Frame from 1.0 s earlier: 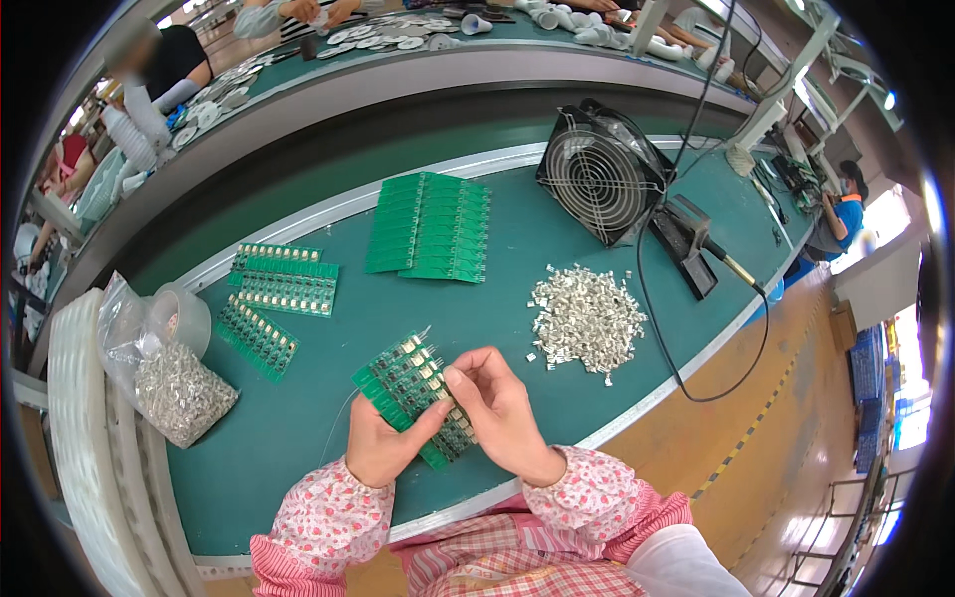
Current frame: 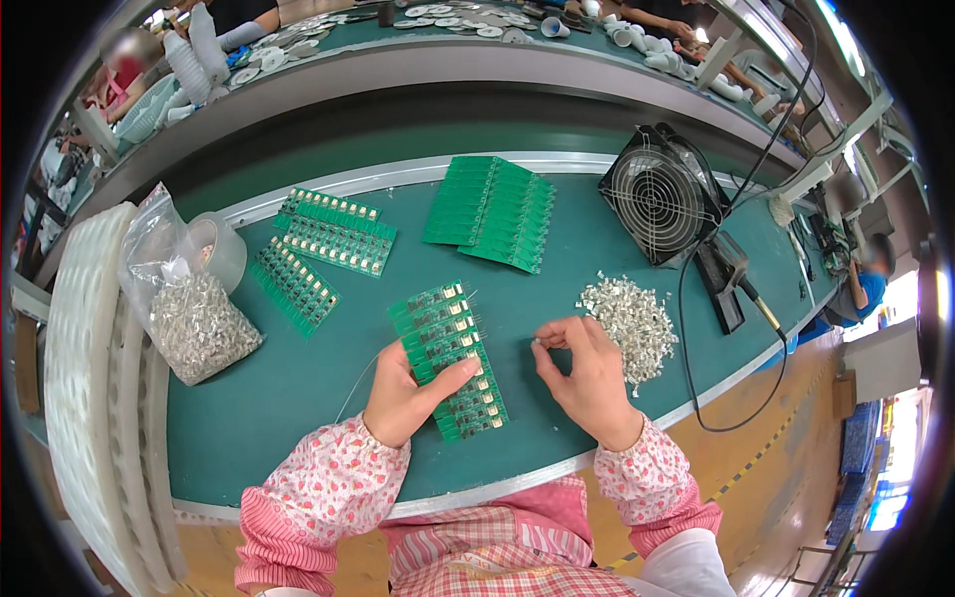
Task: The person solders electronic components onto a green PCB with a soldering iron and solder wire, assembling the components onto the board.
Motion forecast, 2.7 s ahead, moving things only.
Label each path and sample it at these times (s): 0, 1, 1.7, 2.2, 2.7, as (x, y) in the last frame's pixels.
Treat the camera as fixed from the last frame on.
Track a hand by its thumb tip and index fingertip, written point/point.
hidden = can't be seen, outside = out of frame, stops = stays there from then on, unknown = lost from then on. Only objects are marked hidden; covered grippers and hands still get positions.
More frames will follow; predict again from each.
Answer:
small white connector: (534, 343) (482, 357) hidden hidden hidden
small white connector: hidden hidden hidden (503, 344) (483, 357)
right hand: (543, 354)/(547, 343) (486, 360)/(487, 360) (586, 314)/(591, 301) (517, 356)/(520, 353) (489, 362)/(493, 358)

